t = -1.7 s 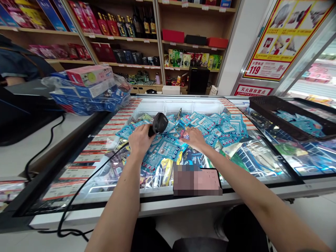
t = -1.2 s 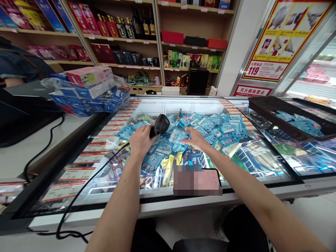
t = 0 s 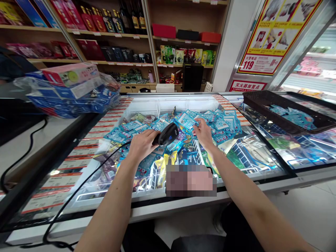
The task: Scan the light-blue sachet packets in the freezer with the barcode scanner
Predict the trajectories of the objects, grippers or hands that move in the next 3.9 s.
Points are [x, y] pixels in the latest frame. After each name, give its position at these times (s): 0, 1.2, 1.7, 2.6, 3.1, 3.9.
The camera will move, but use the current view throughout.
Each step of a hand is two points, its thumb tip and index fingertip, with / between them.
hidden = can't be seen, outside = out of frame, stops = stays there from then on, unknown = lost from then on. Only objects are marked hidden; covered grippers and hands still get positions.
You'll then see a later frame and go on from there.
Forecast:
black corded barcode scanner: [167, 135] [159, 129] [155, 127] [158, 129] [163, 132] [169, 137]
light-blue sachet packet: [186, 122] [222, 117] hidden hidden hidden hidden
light-blue sachet packet: hidden hidden hidden [171, 145] [187, 126] [185, 125]
left hand: [158, 142]/[160, 134] [153, 137]/[152, 130] [148, 136]/[147, 129] [154, 138]/[151, 130] [154, 140]/[156, 132] [160, 143]/[162, 135]
right hand: [194, 125]/[194, 121] [213, 119]/[217, 114] [190, 130]/[187, 126] [177, 149]/[174, 136] [192, 127]/[191, 122] [192, 126]/[191, 123]

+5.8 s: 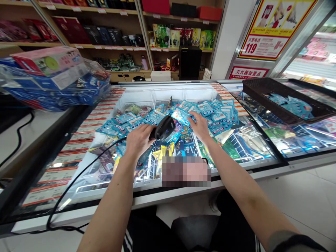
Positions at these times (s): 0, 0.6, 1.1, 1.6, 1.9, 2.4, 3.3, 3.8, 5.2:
black corded barcode scanner: [164, 128] [161, 128] [156, 126] [148, 122] [142, 120] [142, 120] [154, 124] [160, 127] [156, 125]
light-blue sachet packet: [182, 116] [199, 111] [205, 111] hidden hidden hidden hidden hidden hidden
light-blue sachet packet: hidden hidden hidden hidden hidden [162, 136] [183, 116] [183, 113] [211, 107]
left hand: [155, 137]/[157, 128] [152, 135]/[154, 125] [148, 134]/[148, 125] [143, 132]/[141, 124] [138, 130]/[135, 122] [137, 131]/[135, 123] [147, 134]/[147, 125] [150, 136]/[152, 126] [148, 135]/[149, 126]
right hand: [188, 117]/[187, 113] [205, 113]/[207, 106] [194, 119]/[195, 116] [177, 126]/[174, 120] [163, 133]/[157, 124] [160, 132]/[160, 119] [190, 116]/[190, 111] [192, 114]/[191, 112] [212, 108]/[217, 104]

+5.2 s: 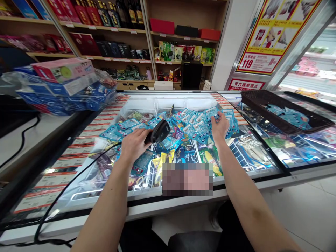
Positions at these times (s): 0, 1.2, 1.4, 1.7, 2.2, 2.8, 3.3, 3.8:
black corded barcode scanner: [160, 132] [153, 129] [154, 130] [155, 131] [162, 135] stops
light-blue sachet packet: hidden hidden [168, 143] [178, 131] [183, 123] [184, 122] [184, 122] [191, 117]
right hand: [213, 116]/[218, 113] [174, 138]/[173, 129] [178, 140]/[174, 130] [181, 136]/[179, 124] [188, 126]/[187, 120] [191, 124]/[189, 119] [190, 122]/[189, 118] [197, 120]/[197, 115]

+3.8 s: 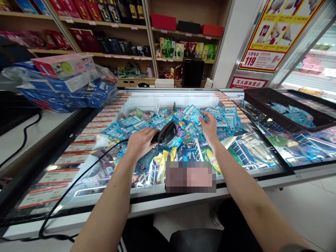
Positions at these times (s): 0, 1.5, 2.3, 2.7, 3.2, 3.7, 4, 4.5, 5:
black corded barcode scanner: [166, 133] [156, 124] [161, 127] [164, 130] [167, 132] [167, 132] [167, 132] [165, 132] [157, 129]
light-blue sachet packet: hidden hidden [178, 132] [185, 121] [186, 117] [185, 118] [189, 116] [203, 117] hidden
left hand: [157, 141]/[159, 133] [150, 133]/[149, 125] [156, 136]/[154, 127] [156, 137]/[157, 129] [158, 139]/[160, 131] [158, 139]/[160, 131] [159, 139]/[160, 132] [157, 139]/[159, 131] [151, 137]/[150, 128]
right hand: [200, 117]/[200, 113] [173, 142]/[167, 138] [178, 136]/[180, 125] [192, 120]/[190, 117] [193, 119]/[192, 116] [192, 120]/[192, 117] [196, 118]/[195, 114] [196, 122]/[198, 117] [197, 121]/[199, 119]

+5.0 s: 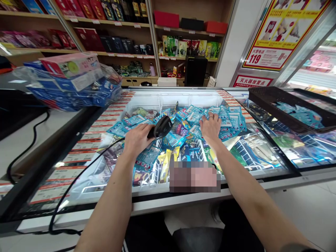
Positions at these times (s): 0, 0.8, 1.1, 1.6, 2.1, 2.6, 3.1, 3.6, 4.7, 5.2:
black corded barcode scanner: [162, 127] [153, 125] [155, 128] [160, 130] [175, 128] [177, 129] [178, 129] [177, 129] [171, 127] [162, 129]
light-blue sachet packet: hidden [171, 138] [176, 127] [186, 118] [199, 118] [199, 116] [197, 117] [202, 115] [216, 118] hidden
left hand: [156, 136]/[155, 127] [147, 135]/[146, 127] [149, 137]/[148, 129] [152, 138]/[153, 129] [166, 135]/[168, 127] [168, 136]/[171, 128] [170, 136]/[171, 128] [169, 136]/[170, 129] [163, 134]/[165, 127] [153, 138]/[154, 129]
right hand: [202, 121]/[203, 118] [176, 133]/[171, 131] [179, 126]/[179, 120] [190, 120]/[190, 114] [208, 118]/[206, 112] [207, 116]/[207, 113] [205, 117]/[205, 114] [210, 116]/[209, 113] [202, 121]/[210, 114] [193, 127]/[191, 123]

